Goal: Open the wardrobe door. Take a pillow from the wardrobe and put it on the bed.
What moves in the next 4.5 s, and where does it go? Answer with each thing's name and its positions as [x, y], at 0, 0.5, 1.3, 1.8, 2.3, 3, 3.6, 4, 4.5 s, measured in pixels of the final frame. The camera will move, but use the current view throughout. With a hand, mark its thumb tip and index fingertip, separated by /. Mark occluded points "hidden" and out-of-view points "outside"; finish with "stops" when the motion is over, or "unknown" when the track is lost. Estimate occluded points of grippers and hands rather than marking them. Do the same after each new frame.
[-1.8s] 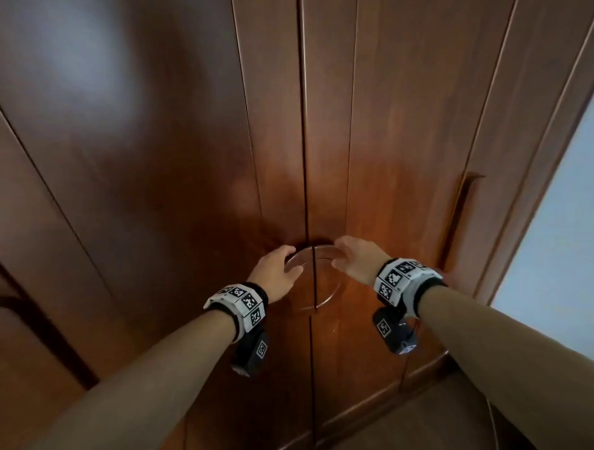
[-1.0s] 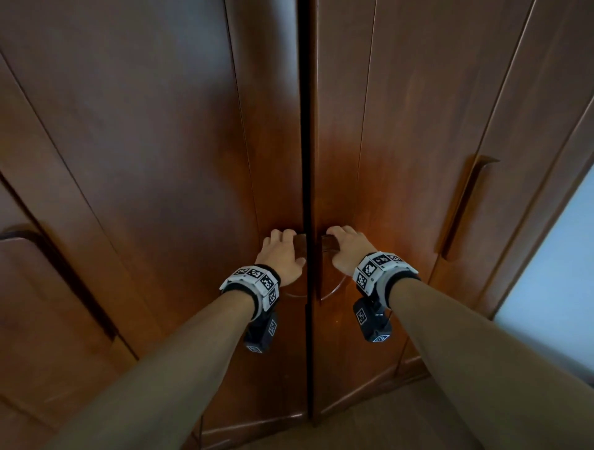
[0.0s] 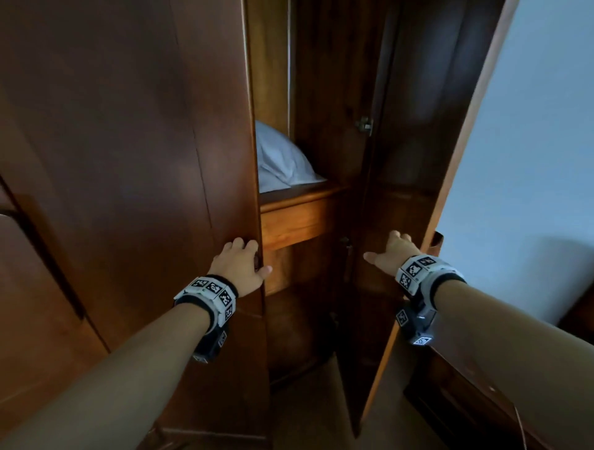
brown wooden wardrobe door: [153, 218] [142, 233] outside outside outside hidden hidden hidden hidden
brown wooden wardrobe door: [404, 190] [399, 224] stops
gray pillow: [278, 160] [278, 160] [278, 160] [278, 160] [278, 160] [231, 136] [230, 142] [241, 134] [300, 191]
left hand: [270, 266]/[256, 254] [219, 283]/[197, 312] [5, 448]/outside [133, 336]/[115, 361] [224, 196]/[214, 202] [207, 139]/[178, 123] [216, 158]/[182, 144] [213, 144]/[195, 128] [259, 186]/[262, 164]
right hand: [365, 253]/[392, 237] [218, 252]/[224, 282] outside [140, 282]/[146, 300] [257, 181]/[263, 193] [256, 153]/[268, 135] [251, 160]/[261, 152] [272, 147]/[278, 144] [323, 208]/[335, 210]

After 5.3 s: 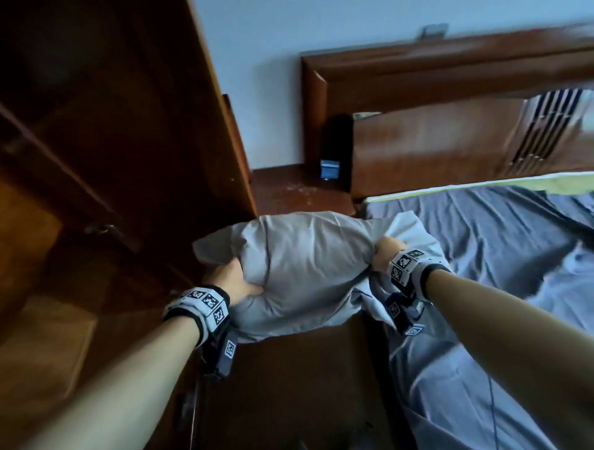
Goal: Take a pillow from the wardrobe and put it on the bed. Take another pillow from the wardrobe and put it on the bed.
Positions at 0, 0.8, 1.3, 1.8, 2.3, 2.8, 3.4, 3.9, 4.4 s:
gray pillow: [316, 269] [455, 176] [528, 147] outside [589, 186] [590, 180] [589, 184] [589, 184] hidden
left hand: [271, 292]/[257, 261] [414, 183]/[398, 179] [491, 149]/[474, 147] [560, 163]/[547, 163] [492, 214]/[499, 197] [491, 212]/[499, 198] [488, 194]/[485, 190] [413, 163]/[410, 167] [342, 164]/[338, 169]
right hand: [373, 259]/[377, 262] [503, 181]/[507, 191] [582, 154]/[582, 161] outside [558, 187]/[589, 199] [580, 185]/[585, 194] [559, 186]/[563, 204] [445, 144]/[449, 155] [348, 129]/[355, 139]

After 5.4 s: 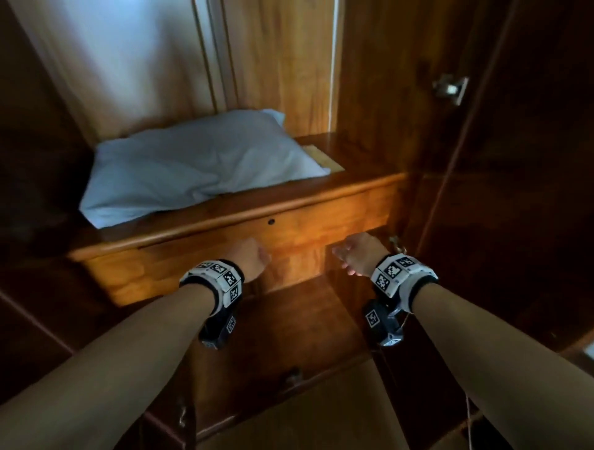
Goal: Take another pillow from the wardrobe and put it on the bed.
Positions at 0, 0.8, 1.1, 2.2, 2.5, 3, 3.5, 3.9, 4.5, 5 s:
gray pillow: [200, 165] [192, 147] [194, 152] [286, 184] [361, 297] outside outside outside outside outside
left hand: [268, 255]/[265, 261] [161, 181]/[134, 152] [166, 180]/[145, 157] [233, 197]/[234, 196] [302, 287]/[296, 275] outside outside outside outside outside
right hand: [333, 250]/[341, 262] [233, 156]/[240, 123] [220, 163]/[225, 141] [332, 185]/[338, 187] [412, 306]/[416, 311] outside outside unknown

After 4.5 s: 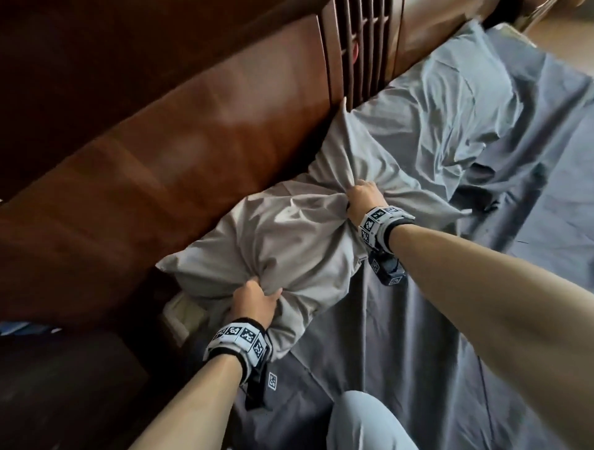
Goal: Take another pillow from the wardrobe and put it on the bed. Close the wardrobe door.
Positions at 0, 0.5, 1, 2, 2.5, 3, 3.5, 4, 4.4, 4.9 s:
gray pillow: [302, 237] [311, 235] [311, 249] hidden hidden hidden hidden hidden hidden hidden
left hand: [281, 289]/[265, 290] [307, 290]/[284, 284] [273, 331]/[261, 335] unknown
right hand: [352, 205]/[352, 200] [351, 230]/[348, 204] [361, 264]/[347, 239] unknown

